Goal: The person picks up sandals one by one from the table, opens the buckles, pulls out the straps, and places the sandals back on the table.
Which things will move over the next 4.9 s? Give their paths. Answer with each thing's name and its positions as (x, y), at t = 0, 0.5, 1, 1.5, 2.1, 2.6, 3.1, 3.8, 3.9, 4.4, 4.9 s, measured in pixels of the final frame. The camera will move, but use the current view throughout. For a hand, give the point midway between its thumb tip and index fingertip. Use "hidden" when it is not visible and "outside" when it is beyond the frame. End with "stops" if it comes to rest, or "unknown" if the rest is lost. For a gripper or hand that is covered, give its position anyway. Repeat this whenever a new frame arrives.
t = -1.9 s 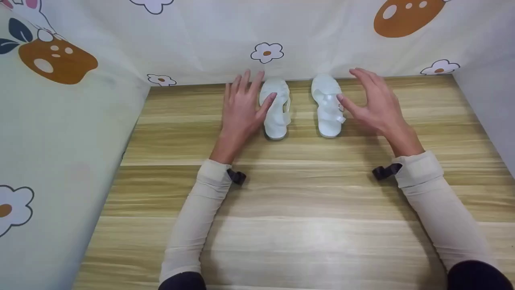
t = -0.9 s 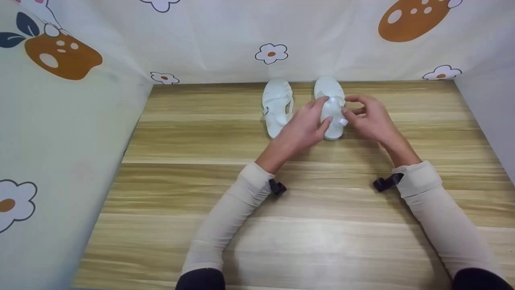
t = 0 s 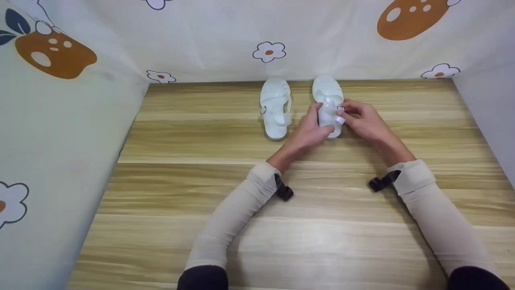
white sandal with buckle: (328, 106) (329, 109) (323, 121) (322, 132) (321, 139) stops
left hand: (325, 117) (325, 119) (319, 132) (320, 146) (321, 138) (328, 149) stops
right hand: (334, 113) (334, 116) (333, 133) (333, 149) (331, 152) (333, 153) (340, 152) (334, 151) stops

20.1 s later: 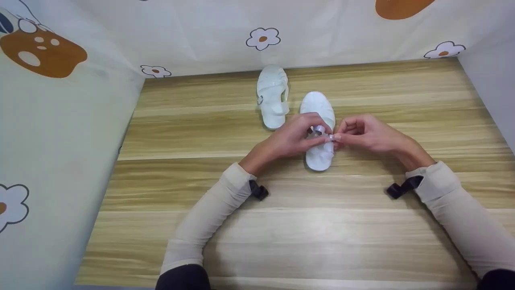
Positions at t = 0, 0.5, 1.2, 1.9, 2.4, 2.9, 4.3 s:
left hand: (327, 140) (327, 140) (327, 140) (328, 141) (329, 140) (325, 136) (320, 124)

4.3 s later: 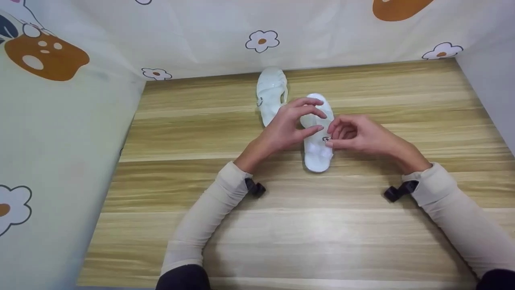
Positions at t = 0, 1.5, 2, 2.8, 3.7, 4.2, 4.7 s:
white sandal with buckle: (318, 132) (318, 117) (319, 105) (323, 97) stops
left hand: (319, 125) (306, 115) (310, 110) (313, 100) (313, 98) (301, 78) (270, 80)
right hand: (326, 142) (328, 125) (332, 114) (335, 99) (335, 95) (327, 80) (295, 83)

